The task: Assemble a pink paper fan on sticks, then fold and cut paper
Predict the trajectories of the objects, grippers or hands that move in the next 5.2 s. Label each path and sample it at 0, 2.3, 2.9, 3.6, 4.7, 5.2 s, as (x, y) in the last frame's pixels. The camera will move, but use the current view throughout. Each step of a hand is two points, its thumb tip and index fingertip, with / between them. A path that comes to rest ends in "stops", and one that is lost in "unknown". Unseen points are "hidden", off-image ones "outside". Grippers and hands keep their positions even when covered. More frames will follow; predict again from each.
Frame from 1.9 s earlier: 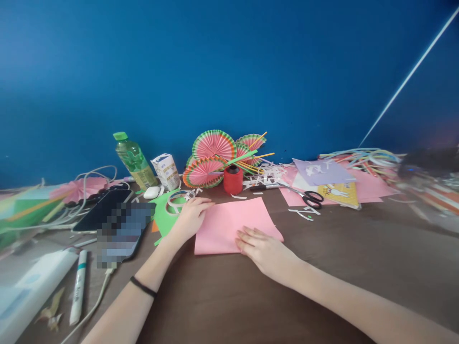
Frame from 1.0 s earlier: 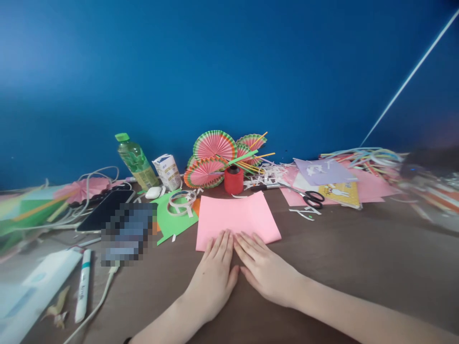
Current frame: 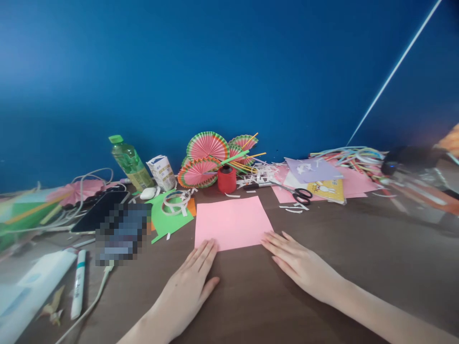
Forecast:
pink paper sheet: (231, 223) (217, 214) (224, 214) (239, 204) (218, 227) (228, 243)
left hand: (212, 277)/(220, 245) (210, 230)/(213, 237) (220, 233)/(220, 239) (196, 211)/(199, 216) (183, 209)/(190, 199) (195, 213)/(204, 202)

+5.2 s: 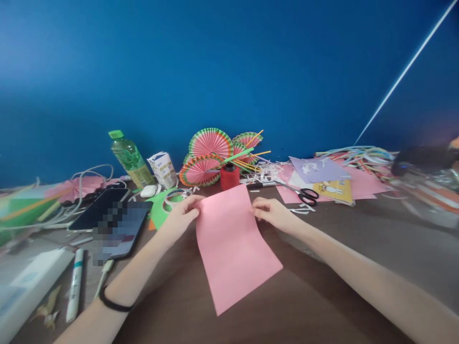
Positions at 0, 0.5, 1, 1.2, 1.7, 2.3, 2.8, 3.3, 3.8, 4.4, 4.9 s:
pink paper sheet: (233, 245) (244, 244) (233, 245) (241, 251) (244, 260) (242, 268) (241, 270) (240, 271) (241, 264) stops
left hand: (198, 212)/(207, 200) (208, 211)/(211, 198) (199, 215)/(197, 215) (180, 203)/(188, 201) (221, 230)/(231, 220) (224, 232)/(229, 215) (222, 233)/(231, 215) unknown
right hand: (249, 210)/(249, 212) (250, 207)/(264, 213) (263, 197)/(276, 205) (274, 205)/(279, 208) (248, 224)/(240, 214) (243, 228)/(232, 214) (243, 228)/(233, 213) (243, 229)/(233, 213) (243, 224)/(238, 210) (243, 228)/(239, 209) (244, 228)/(240, 209)

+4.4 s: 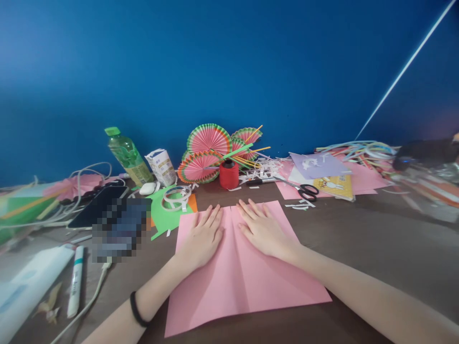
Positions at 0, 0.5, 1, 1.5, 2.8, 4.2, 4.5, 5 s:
pink paper sheet: (239, 262) (240, 263) (240, 263) (238, 241) (238, 243) (237, 232) (235, 228) hidden

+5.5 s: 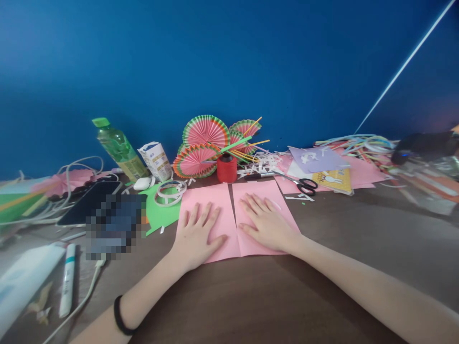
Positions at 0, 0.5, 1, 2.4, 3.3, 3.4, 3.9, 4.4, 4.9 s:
pink paper sheet: hidden hidden (219, 223) (210, 221) (217, 227) (217, 227) (217, 225) (226, 230) (223, 232)
pink paper half sheet: hidden hidden hidden (339, 127) (317, 174) stops
pink paper fan with green handle: (196, 161) (196, 161) (196, 161) (196, 161) (196, 161) (196, 161) (196, 161) (196, 161) (187, 187)

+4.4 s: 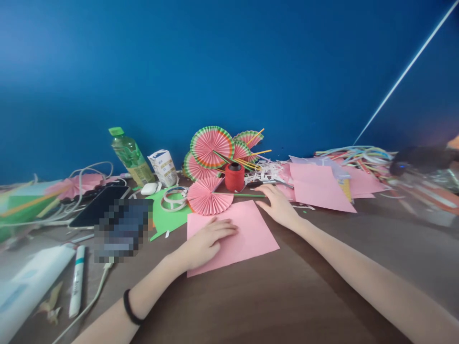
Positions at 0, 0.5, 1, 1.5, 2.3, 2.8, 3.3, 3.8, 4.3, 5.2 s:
pink paper fan with green handle: (210, 198) (204, 194) (201, 146) (218, 138) (211, 154) stops
green paper sheet: (169, 216) (169, 216) (169, 216) (169, 216) (169, 216) (169, 216) (156, 204) (172, 193) (172, 191) (184, 196)
left hand: (212, 245)/(240, 234) (212, 247)/(239, 236) (211, 248)/(238, 237) (211, 250)/(236, 238) (214, 246)/(234, 234) (182, 215)/(184, 204) (180, 217)/(184, 211) (163, 191)/(166, 189) (155, 182)/(157, 180) (169, 188)/(170, 186)
right hand: (258, 202)/(254, 194) (252, 176)/(249, 177) (243, 143)/(241, 146) (264, 139)/(260, 142) (251, 155)/(249, 160) (257, 159)/(256, 147) (255, 173)/(248, 171) (282, 172)/(275, 169) (288, 183)/(285, 182) (265, 156)/(268, 159)

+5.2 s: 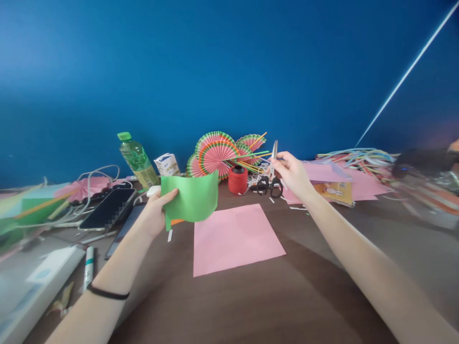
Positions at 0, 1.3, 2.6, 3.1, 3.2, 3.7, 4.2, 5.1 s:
green paper sheet: (191, 198) (234, 233) (197, 205) (197, 205) (199, 206) (204, 208) stops
black-handled scissors: (271, 179) (231, 192) (261, 204) (252, 203) (252, 204) (256, 203) stops
left hand: (178, 190)/(179, 188) (216, 209)/(220, 212) (182, 196)/(180, 192) stops
right hand: (270, 160)/(272, 163) (237, 211)/(230, 201) (261, 212)/(256, 208) (250, 211)/(243, 202) (250, 214)/(243, 204) (257, 214)/(244, 204) stops

